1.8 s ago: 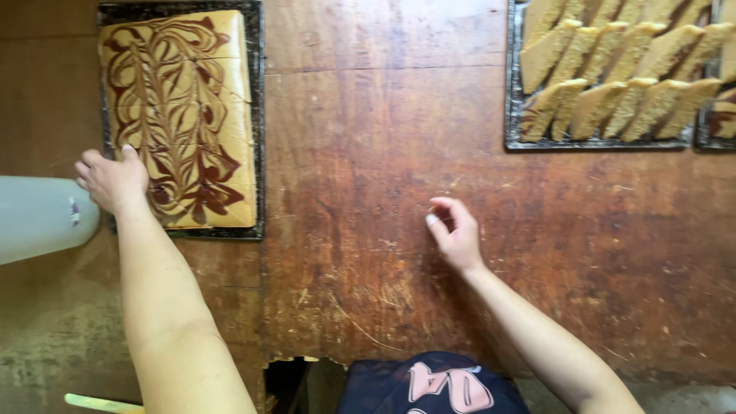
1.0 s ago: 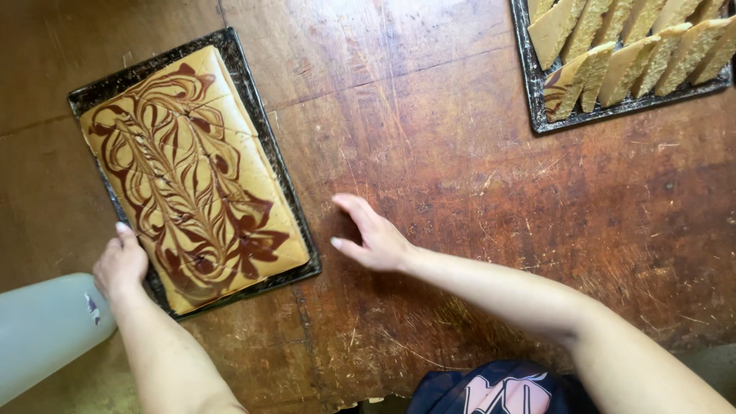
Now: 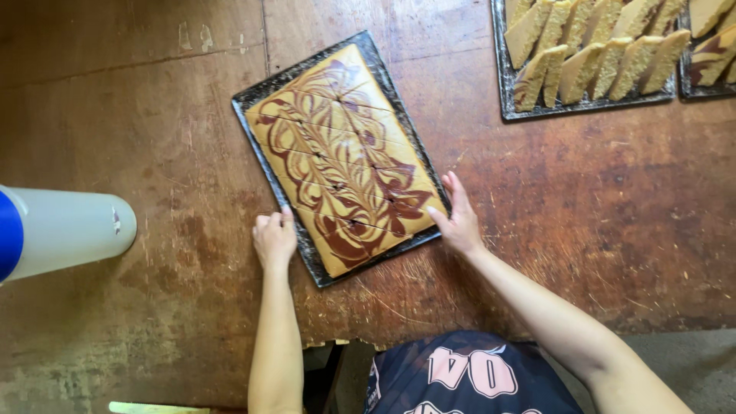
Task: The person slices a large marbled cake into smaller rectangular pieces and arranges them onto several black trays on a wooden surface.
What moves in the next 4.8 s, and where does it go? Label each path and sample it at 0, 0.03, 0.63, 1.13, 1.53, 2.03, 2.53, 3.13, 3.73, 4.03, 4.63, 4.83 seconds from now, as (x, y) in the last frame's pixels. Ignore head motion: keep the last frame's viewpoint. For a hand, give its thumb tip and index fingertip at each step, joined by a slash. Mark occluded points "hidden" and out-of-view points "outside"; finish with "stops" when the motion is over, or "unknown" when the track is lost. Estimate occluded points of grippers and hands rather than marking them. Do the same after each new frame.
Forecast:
black tray of marbled cake: (343, 159) (352, 162) (440, 203) (418, 202) stops
marbled cake slice: hidden hidden (369, 161) (362, 161) (355, 161) (348, 166) (336, 144) (345, 138) stops
marbled cake slice: hidden hidden (373, 141) (360, 162) (357, 148) (372, 135) (363, 135) stops
marbled cake slice: hidden hidden hidden hidden hidden hidden hidden (360, 199) (381, 171) stops
left hand: (286, 210)/(283, 221) (294, 211)/(290, 223) (367, 231)/(356, 244) (353, 175)/(350, 164) (363, 170)/(343, 155) (340, 173)/(333, 172) (356, 157)/(335, 134) (337, 166)/(337, 161) (371, 201)/(359, 181) (373, 181)/(344, 163) (346, 188)/(328, 165) (351, 197)/(338, 182)
right hand: (430, 211)/(453, 174) (438, 214)/(462, 178) (522, 246)/(551, 220) (364, 178)/(356, 153) (353, 161)/(358, 146) (368, 138)/(366, 124) (367, 154)/(380, 152) (373, 196)/(369, 177) (393, 172)/(381, 154) (391, 176)/(375, 149) (382, 238)/(380, 209) (386, 230)/(381, 209)

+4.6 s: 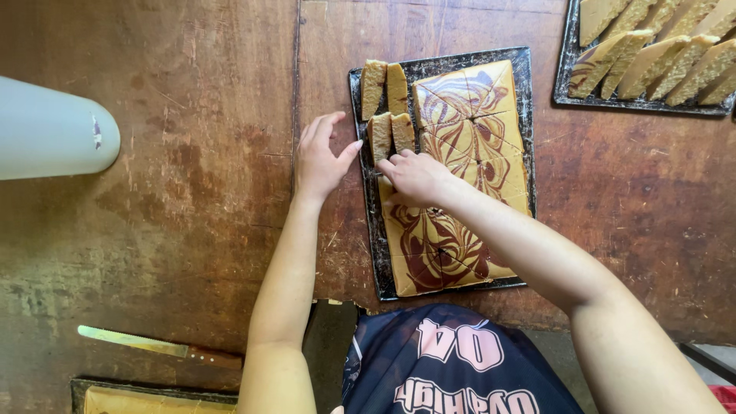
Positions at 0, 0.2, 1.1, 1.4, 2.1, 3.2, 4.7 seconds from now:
marbled cake slice: hidden hidden (370, 175) (385, 178) (378, 164) stops
marbled cake slice: hidden (392, 188) (410, 178) (400, 163) stops
marbled cake slice: hidden hidden hidden hidden hidden (396, 205) (381, 200)
marbled cake slice: hidden hidden hidden hidden (412, 217) (404, 199) (404, 199)
marbled cake slice: hidden hidden hidden hidden hidden (409, 243) (428, 238)
left hand: (359, 145)/(342, 115) (363, 156)/(351, 138) (384, 184)/(360, 162) (391, 184)/(380, 157) (407, 229)/(397, 203) (401, 196)/(392, 180) (400, 242)/(411, 230)
right hand: (386, 206)/(389, 173) (392, 198)/(391, 174) (417, 177)/(407, 145) (394, 240)/(405, 221) (418, 217)/(412, 209) (406, 253)/(408, 225) (429, 236)/(433, 219)

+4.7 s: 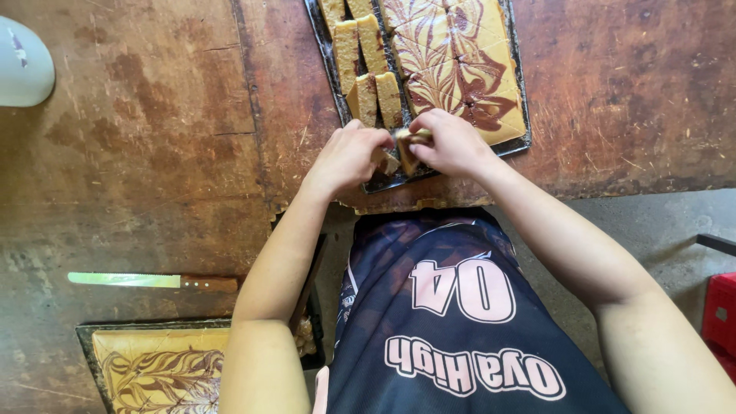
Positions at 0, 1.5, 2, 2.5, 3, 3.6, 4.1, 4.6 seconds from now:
marbled cake slice: (388, 162) (357, 129) stops
marbled cake slice: (408, 147) (378, 119) stops
left hand: (379, 159)/(390, 144) outside outside outside outside (395, 43)/(369, 20) outside (376, 8)/outside
right hand: (411, 147)/(414, 127) outside outside outside (360, 35)/outside outside outside (392, 79)/(403, 47)

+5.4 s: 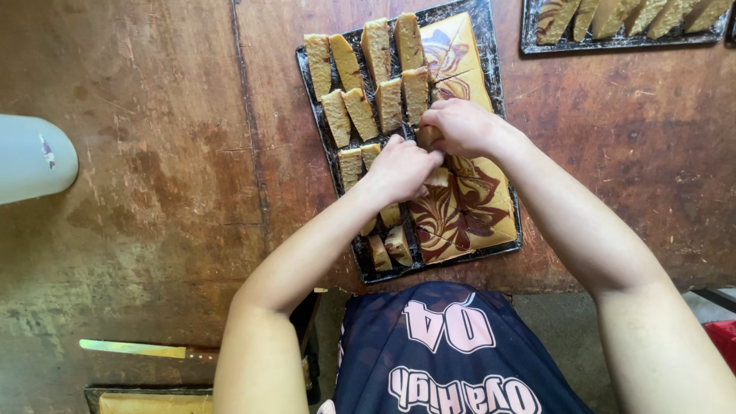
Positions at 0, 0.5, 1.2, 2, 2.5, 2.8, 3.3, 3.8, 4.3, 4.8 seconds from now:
marbled cake slice: (435, 177) (405, 138) (398, 121) stops
marbled cake slice: hidden (417, 185) (445, 176) (454, 173) stops
marbled cake slice: hidden hidden hidden hidden hidden hidden hidden hidden (446, 217) (417, 213)
marbled cake slice: hidden hidden hidden hidden (426, 221) (442, 208) (452, 201) (447, 190) (448, 180) (458, 190)
left hand: (423, 196)/(423, 174) (418, 152)/(406, 129) (433, 214)/(421, 192) (414, 172)/(412, 151) (411, 159)/(400, 126) (428, 215)/(422, 206) (432, 196)/(432, 179) (427, 204)/(427, 184) (434, 228)/(444, 211) (416, 197)/(420, 188)
right hand: (439, 146)/(427, 126) (410, 199)/(426, 180) (452, 181)/(446, 158) (440, 233)/(433, 198) (425, 226)/(420, 198) (455, 215)/(447, 196) (459, 189)/(454, 171) (453, 195)/(444, 167) (455, 193)/(450, 173) (468, 195)/(464, 175)

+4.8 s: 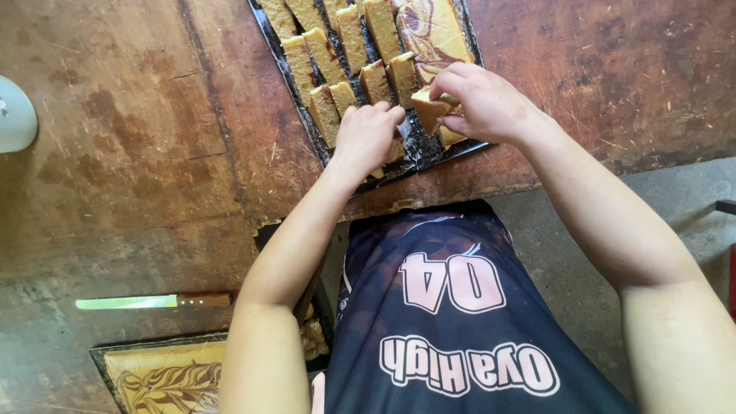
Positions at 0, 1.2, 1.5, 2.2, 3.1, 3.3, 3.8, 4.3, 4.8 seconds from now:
marbled cake slice: (393, 147) (410, 163) (416, 168) stops
marbled cake slice: (430, 110) (487, 147) (450, 143) (441, 159) stops
marbled cake slice: hidden hidden hidden hidden hidden hidden outside outside (505, 20)
marbled cake slice: hidden hidden hidden hidden hidden hidden hidden (446, 21) outside
left hand: (395, 133)/(397, 122) (437, 122)/(433, 130) (333, 230)/(327, 226) (403, 80)/(400, 62) outside outside outside (451, 54)/(431, 24) (464, 13)/outside
right hand: (447, 119)/(439, 97) (494, 154)/(495, 130) (459, 146)/(455, 127) (454, 47)/(462, 29) outside outside outside (493, 5)/outside (508, 39)/(527, 25)

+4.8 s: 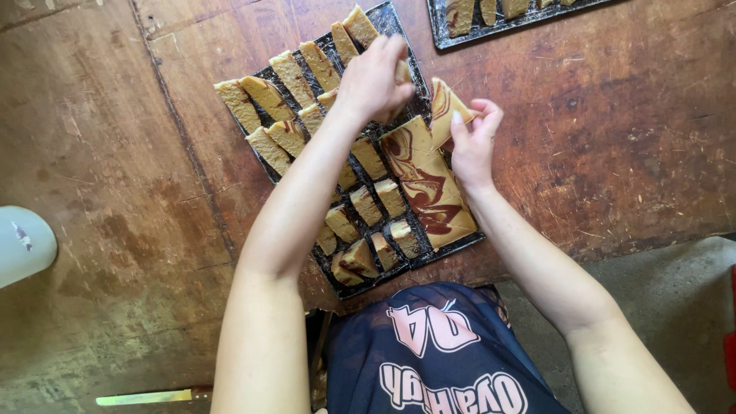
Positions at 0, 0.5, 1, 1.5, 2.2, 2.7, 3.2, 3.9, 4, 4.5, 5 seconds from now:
marbled cake slice: (446, 112) (425, 105) (414, 77) stops
marbled cake slice: (398, 86) (390, 99) (382, 112) (390, 85) stops
marbled cake slice: hidden hidden (414, 140) (472, 153) (482, 131) (453, 132) stops
marbled cake slice: hidden hidden hidden (427, 157) (418, 119) (401, 133) (395, 114) (387, 89) stops
marbled cake slice: hidden hidden hidden hidden hidden (439, 167) (460, 145) (491, 159) (489, 153) (435, 147) (390, 130)
marbled cake slice: hidden hidden hidden hidden hidden hidden (429, 181) (431, 153) (437, 148) (449, 181) (398, 146)
left hand: (414, 94)/(401, 66) (430, 123)/(430, 68) (397, 107)/(374, 82) (435, 171)/(419, 137) (433, 142)/(416, 79) (415, 133)/(404, 114) (429, 133)/(422, 120) (448, 133)/(447, 101) (457, 128)/(435, 111) (450, 164)/(452, 141) (396, 136)/(390, 116)
right hand: (456, 115)/(472, 102) (455, 85)/(445, 80) (409, 138)/(423, 119) (472, 146)/(486, 138) (503, 109)/(487, 105) (435, 144)/(451, 143) (473, 146)/(491, 133) (515, 157)/(521, 152) (518, 152)/(520, 147) (455, 146)/(448, 141) (406, 150)/(405, 127)

